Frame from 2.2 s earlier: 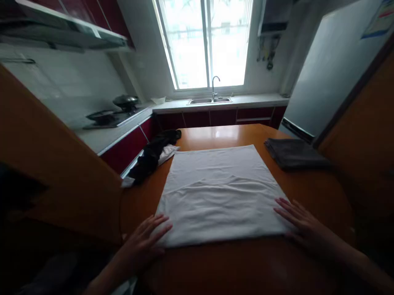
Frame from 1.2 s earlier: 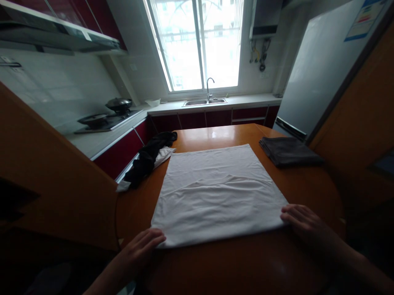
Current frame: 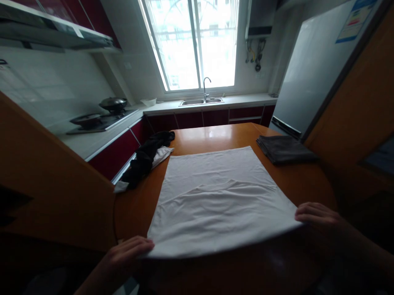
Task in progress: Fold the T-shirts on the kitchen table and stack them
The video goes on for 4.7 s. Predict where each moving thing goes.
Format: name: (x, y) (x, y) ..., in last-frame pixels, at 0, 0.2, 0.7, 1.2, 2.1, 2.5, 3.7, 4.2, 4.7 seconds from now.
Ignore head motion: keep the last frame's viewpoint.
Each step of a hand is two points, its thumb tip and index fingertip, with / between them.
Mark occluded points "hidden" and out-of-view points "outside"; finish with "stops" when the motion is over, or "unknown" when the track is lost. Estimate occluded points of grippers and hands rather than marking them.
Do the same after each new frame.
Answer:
white T-shirt: (218, 201) (221, 221) (220, 191) (218, 187) (217, 183) (218, 197) (217, 183) stops
left hand: (143, 254)/(154, 250) (128, 279)/(135, 279) (138, 193)/(142, 193) (173, 170)/(172, 171) (126, 219)/(131, 218) (130, 223)/(133, 224) (169, 169)/(169, 171) stops
right hand: (305, 222)/(297, 223) (320, 228)/(316, 230) (292, 164)/(289, 170) (252, 159)/(253, 160) (312, 191)/(310, 189) (302, 187)/(301, 186) (253, 157)/(253, 158) stops

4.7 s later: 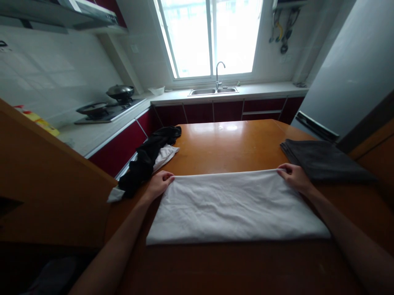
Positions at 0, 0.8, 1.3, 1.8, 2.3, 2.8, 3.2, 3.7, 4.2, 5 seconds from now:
left hand: (176, 177)/(174, 177) (198, 183)/(198, 171) (226, 195)/(223, 179) (224, 192)/(223, 178) (206, 182)/(202, 170) (194, 182)/(191, 172) (232, 214)/(232, 195) (233, 216)/(235, 198) (220, 205)/(219, 189) (194, 205)/(193, 190)
right hand: (277, 170)/(277, 171) (268, 173)/(267, 162) (240, 188)/(243, 173) (270, 177)/(275, 167) (274, 178)/(279, 167) (270, 181)/(272, 170) (236, 217)/(235, 196) (240, 212)/(238, 192) (263, 193)/(265, 179) (263, 195)/(265, 181)

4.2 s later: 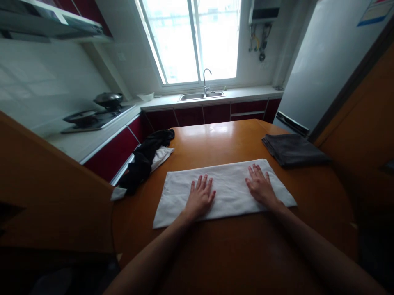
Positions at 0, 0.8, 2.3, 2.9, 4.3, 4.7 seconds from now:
left hand: (213, 192)/(212, 180) (192, 194)/(189, 182) (221, 176)/(218, 166) (221, 175)/(218, 166) (235, 184)/(231, 172) unknown
right hand: (248, 178)/(249, 168) (249, 180)/(250, 170) (224, 175)/(223, 165) (250, 168)/(253, 160) (271, 167)/(273, 164) (272, 172)/(275, 173)

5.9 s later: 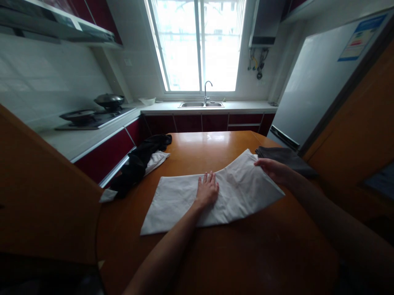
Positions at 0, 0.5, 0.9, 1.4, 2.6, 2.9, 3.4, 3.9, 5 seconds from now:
white T-shirt: (212, 197) (212, 196) (210, 196) (219, 196) (218, 198) (209, 202) (200, 206) (192, 202) (192, 203)
left hand: (217, 184)/(215, 174) (217, 196)/(216, 185) (213, 201)/(213, 189) (226, 204)/(224, 191) (217, 198)/(220, 183) (206, 157)/(212, 155) (193, 181)/(182, 168) (176, 181)/(176, 170) (167, 202)/(166, 190)
right hand: (253, 167)/(255, 164) (241, 157)/(242, 156) (238, 154)/(240, 155) (245, 152)/(245, 154) (235, 152)/(237, 151) (208, 159)/(209, 156) (200, 178)/(195, 168) (214, 180)/(210, 175) (208, 192)/(208, 182)

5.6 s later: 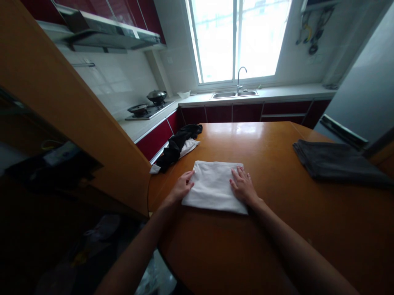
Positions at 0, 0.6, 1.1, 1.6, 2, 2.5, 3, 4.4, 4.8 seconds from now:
left hand: (193, 183)/(196, 171) (210, 175)/(209, 166) (201, 164)/(201, 161) (199, 165)/(200, 163) (200, 163)/(200, 161) (201, 163)/(202, 161) (198, 158)/(199, 158) (201, 161)/(201, 162) (202, 163)/(201, 164)
right hand: (232, 180)/(232, 170) (222, 187)/(221, 173) (190, 211)/(189, 199) (190, 204)/(190, 206) (189, 204)/(187, 207) (189, 207)/(186, 206) (191, 199)/(192, 202) (188, 202)/(184, 202) (189, 204)/(185, 208)

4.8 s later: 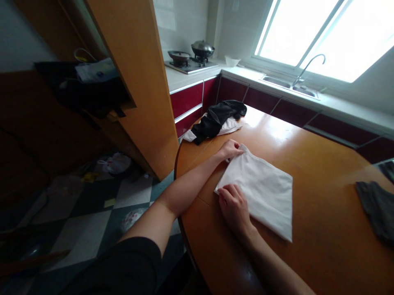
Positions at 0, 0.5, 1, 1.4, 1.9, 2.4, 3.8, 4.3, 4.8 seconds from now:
white T-shirt: (259, 189) (256, 187) (256, 187) (256, 187) (256, 187) (256, 187) (256, 187) (251, 181) (260, 177)
left hand: (244, 153)/(242, 152) (246, 150)/(247, 137) (258, 169)/(260, 156) (259, 174)/(260, 162) (258, 163)/(260, 157) (252, 160)/(254, 153) (289, 197)/(283, 192) (291, 198)/(281, 187) (308, 173)/(300, 165)
right hand: (224, 193)/(218, 195) (265, 200)/(257, 188) (283, 189)/(285, 178) (280, 176)/(286, 168) (269, 171)/(272, 160) (278, 173)/(280, 163) (298, 191)/(297, 196) (305, 183)/(291, 190) (288, 184)/(288, 188)

